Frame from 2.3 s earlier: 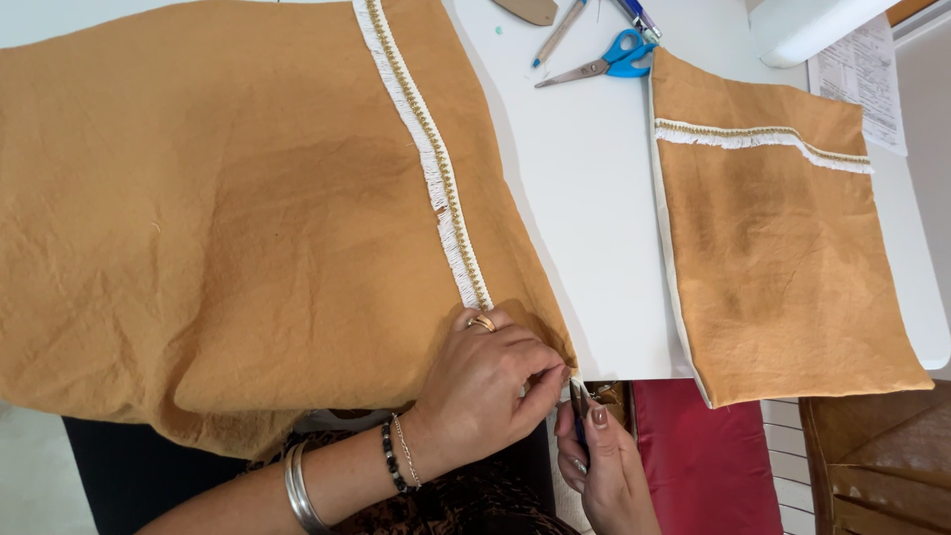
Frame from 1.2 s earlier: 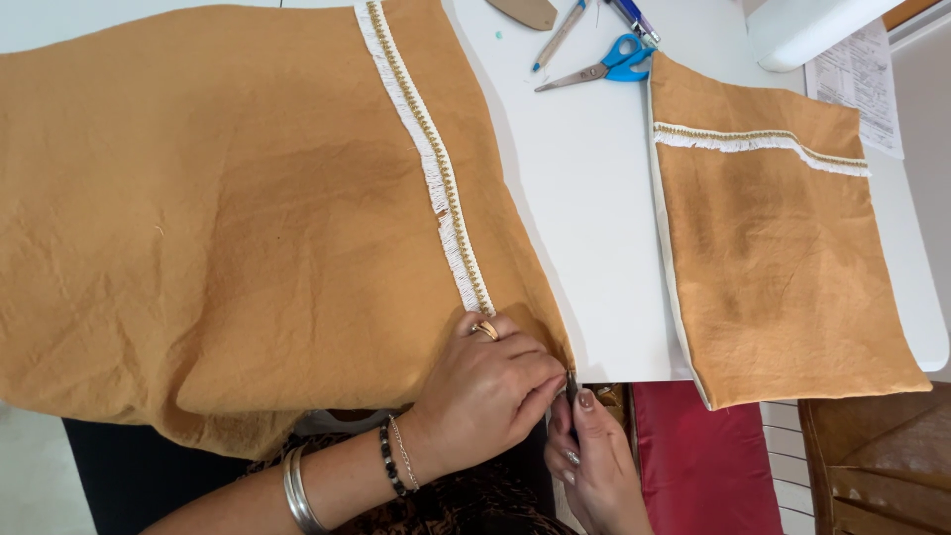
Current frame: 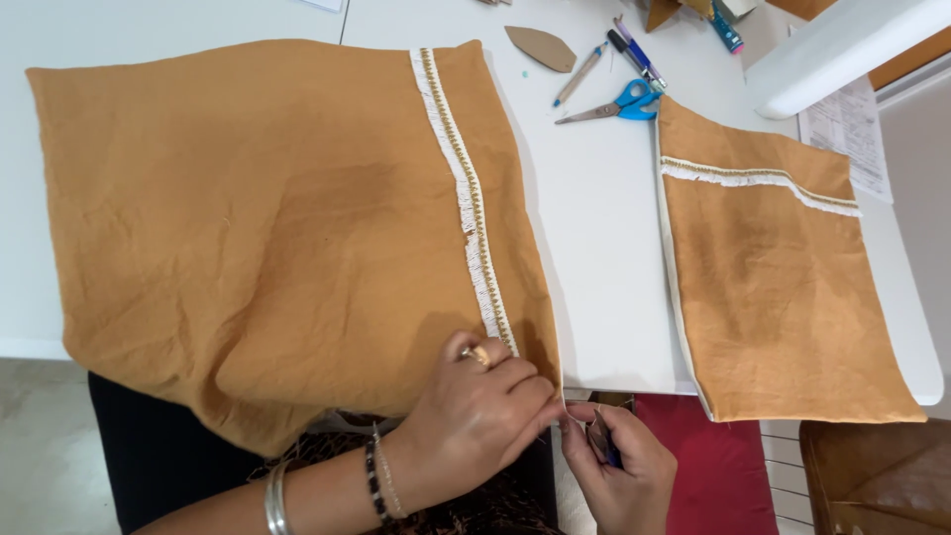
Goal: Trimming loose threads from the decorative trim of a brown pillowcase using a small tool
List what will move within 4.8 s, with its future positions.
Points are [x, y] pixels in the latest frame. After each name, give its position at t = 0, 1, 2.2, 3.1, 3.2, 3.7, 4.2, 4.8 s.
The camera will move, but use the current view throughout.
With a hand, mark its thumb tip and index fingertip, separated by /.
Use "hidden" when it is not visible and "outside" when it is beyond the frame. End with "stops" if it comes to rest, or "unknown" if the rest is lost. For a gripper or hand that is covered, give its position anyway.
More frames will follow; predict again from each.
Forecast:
large brown pillowcase with white fringe trim: [309, 235] [321, 215] [323, 216] [320, 218] [321, 217] [320, 219] stops
small dark blue thread snips: [602, 441] [582, 430] [577, 427] [578, 426] [579, 428] [587, 454] stops
left hand: [564, 408]/[537, 400] [568, 379]/[554, 394] [568, 380]/[555, 392] [571, 381]/[558, 391] [569, 379]/[554, 392] [569, 378]/[555, 387] [564, 374]/[548, 391] [564, 374]/[543, 395]
right hand: [568, 423]/[576, 410] [594, 424]/[556, 441] [587, 416]/[562, 445] [589, 418]/[562, 442] [588, 416]/[564, 444] [599, 440]/[572, 461] [603, 423]/[576, 444] [596, 430]/[572, 453]

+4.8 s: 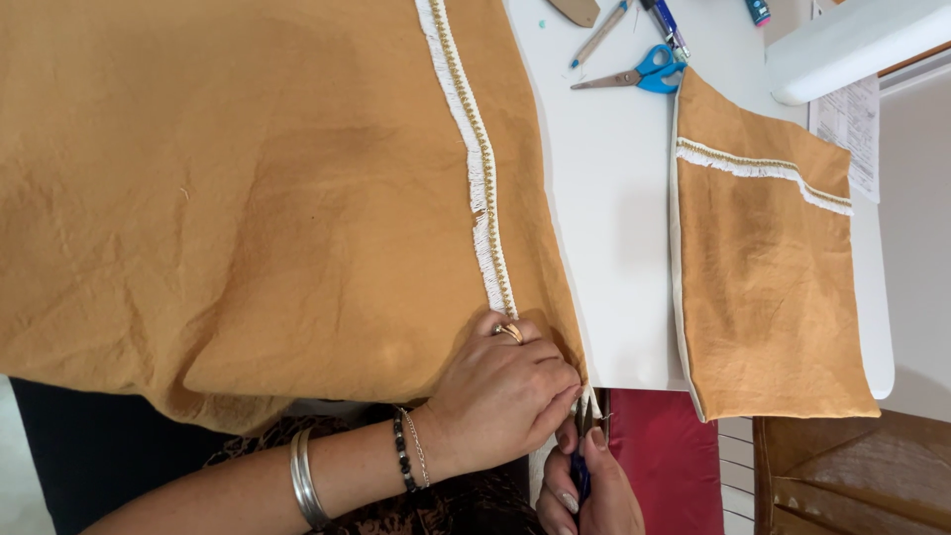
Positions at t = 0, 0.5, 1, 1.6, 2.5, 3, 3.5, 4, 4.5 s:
large brown pillowcase with white fringe trim: [300, 193] [302, 193] [304, 192] [304, 193] [305, 194] [313, 198] [306, 237] [315, 241] [343, 214]
small dark blue thread snips: [581, 446] [581, 444] [579, 438] [585, 447] [580, 427] [641, 447] [616, 450] [611, 469] [703, 447]
left hand: [579, 384]/[552, 402] [580, 385]/[548, 404] [581, 386]/[552, 399] [580, 386]/[556, 399] [581, 386]/[560, 395] [584, 392]/[570, 401] [555, 444]/[537, 452] [593, 464]/[556, 447] [609, 399]/[583, 409]
right hand: [594, 429]/[567, 449] [595, 424]/[566, 446] [592, 416]/[567, 446] [597, 430]/[567, 455] [590, 416]/[567, 451] [585, 428]/[615, 401] [578, 430]/[583, 427] [578, 446]/[590, 436] [718, 437]/[692, 437]

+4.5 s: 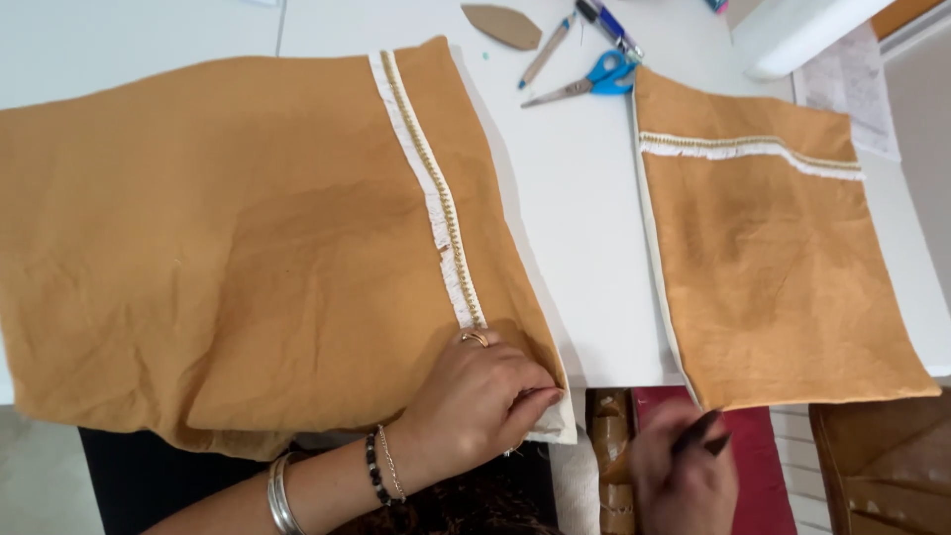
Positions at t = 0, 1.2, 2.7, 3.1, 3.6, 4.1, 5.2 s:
large brown pillowcase with white fringe trim: [282, 247] [279, 246] [281, 245] [282, 246] [282, 249] [280, 257] [311, 253]
small dark blue thread snips: [694, 435] [567, 448] [569, 432] [569, 435] [569, 430] [608, 419] [622, 339]
left hand: [561, 389]/[541, 404] [552, 378]/[523, 407] [544, 391]/[550, 390] [545, 391]/[541, 395] [544, 393]/[541, 397] [522, 394]/[517, 399] [567, 351]/[563, 361]
right hand: [707, 422]/[683, 426] [576, 432]/[544, 457] [575, 418]/[554, 462] [575, 421]/[552, 458] [573, 416]/[560, 459] [568, 408]/[573, 405] [602, 347]/[614, 319]

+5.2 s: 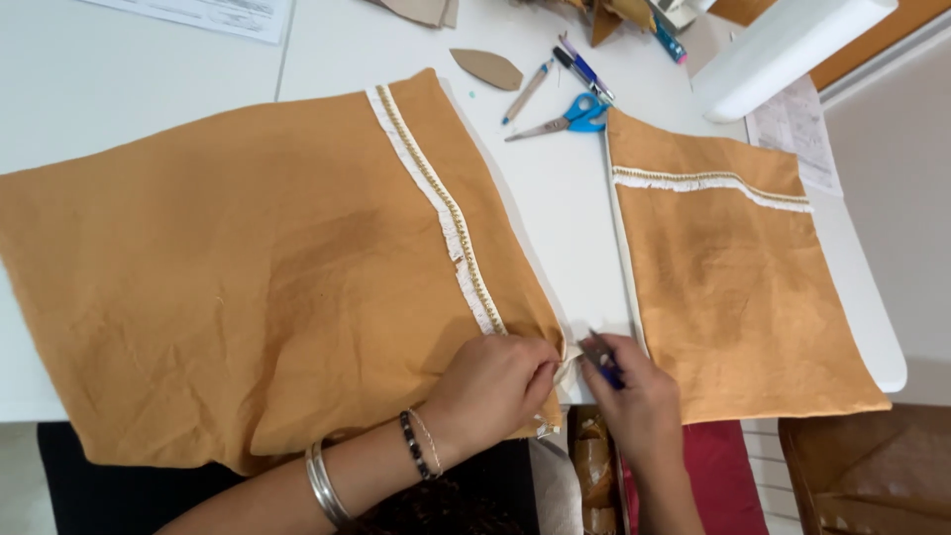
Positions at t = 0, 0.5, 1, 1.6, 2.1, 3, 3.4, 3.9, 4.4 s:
large brown pillowcase with white fringe trim: [305, 273] [311, 265] [308, 268] [308, 266] [307, 264] [278, 299] [283, 292] [324, 292] [325, 294]
small dark blue thread snips: [602, 358] [578, 402] [577, 406] [578, 403] [573, 395] [582, 443] [592, 452] [653, 425] [577, 423]
left hand: [551, 368]/[548, 379] [558, 361]/[560, 370] [551, 359]/[555, 367] [557, 375]/[553, 374] [553, 374]/[548, 374] [472, 425]/[475, 427] [515, 416]/[516, 424] [557, 376]/[551, 393] [556, 374]/[555, 387]
right hand: [583, 366]/[594, 339] [589, 409]/[558, 407] [589, 397]/[555, 423] [586, 400]/[557, 425] [579, 393]/[561, 428] [548, 431]/[554, 417] [562, 431]/[568, 418] [622, 426]/[635, 401] [592, 415]/[558, 439]

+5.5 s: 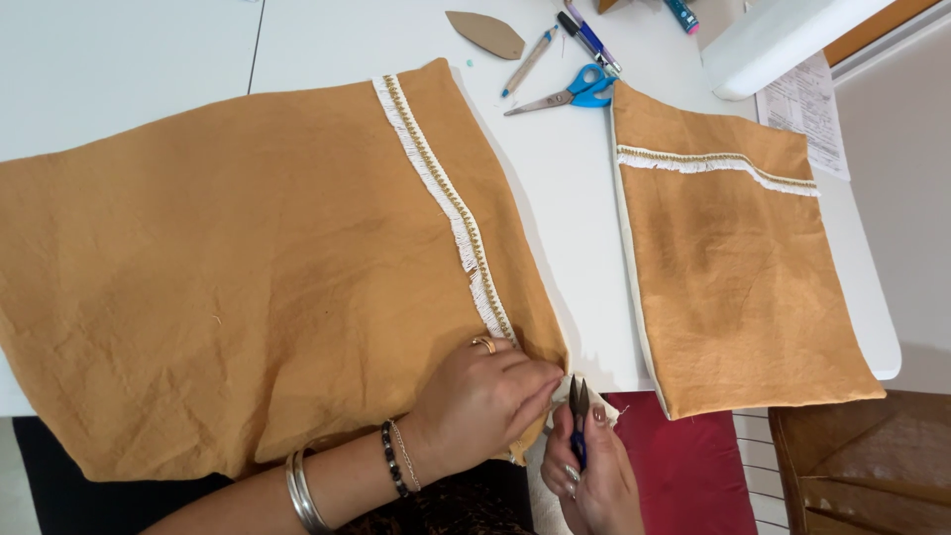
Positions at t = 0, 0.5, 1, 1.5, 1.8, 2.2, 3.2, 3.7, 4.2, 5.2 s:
large brown pillowcase with white fringe trim: [314, 276] [314, 274] [313, 274] [314, 280] [287, 294] [263, 304] [317, 291] stops
small dark blue thread snips: [578, 418] [572, 421] [570, 416] [594, 444] [572, 432] [538, 448] [581, 414] [583, 411] [579, 404] [592, 412]
left hand: [558, 379]/[552, 378] [558, 387]/[545, 387] [557, 383]/[547, 389] [554, 393]/[542, 400] [483, 420]/[493, 408] [463, 448]/[443, 442] [567, 367]/[566, 377] [566, 367]/[565, 375] [567, 371]/[551, 387] [562, 376]/[545, 389]
right hand: [599, 404]/[559, 434] [590, 408]/[557, 441] [580, 404]/[560, 442] [585, 422]/[577, 433] [535, 416]/[541, 408] [500, 437]/[508, 421] [600, 408]/[559, 422] [600, 404]/[561, 420] [588, 401]/[567, 428] [600, 400]/[579, 430]

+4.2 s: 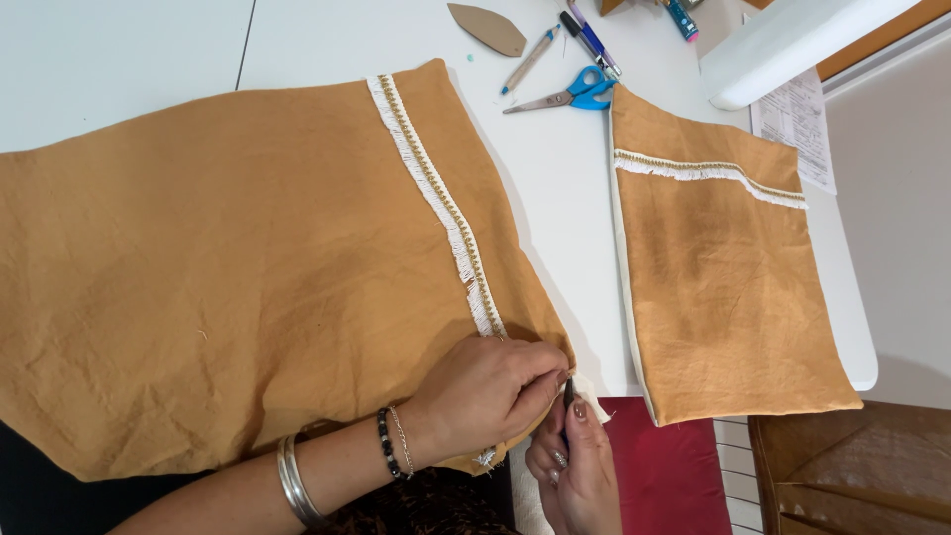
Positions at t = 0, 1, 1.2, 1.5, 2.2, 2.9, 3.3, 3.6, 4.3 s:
large brown pillowcase with white fringe trim: [303, 284] [304, 281] [306, 285] [304, 285] [306, 284] [302, 287] [268, 303] [275, 299] [323, 299]
small dark blue thread snips: [569, 407] [581, 416] [591, 428] [570, 425] [565, 418] [605, 448] [572, 429] [572, 458] [597, 438]
left hand: [560, 374]/[544, 390] [555, 379]/[537, 392] [556, 385]/[543, 392] [553, 392]/[552, 381] [546, 394]/[547, 389] [541, 400]/[541, 393] [455, 421]/[439, 424] [519, 441]/[482, 414] [568, 376]/[560, 383]
right hand: [577, 405]/[556, 432] [590, 404]/[567, 433] [615, 422]/[571, 434] [588, 412]/[552, 436] [579, 409]/[552, 438] [560, 430]/[586, 394] [549, 409]/[552, 394] [541, 431]/[555, 421] [624, 425]/[580, 431]

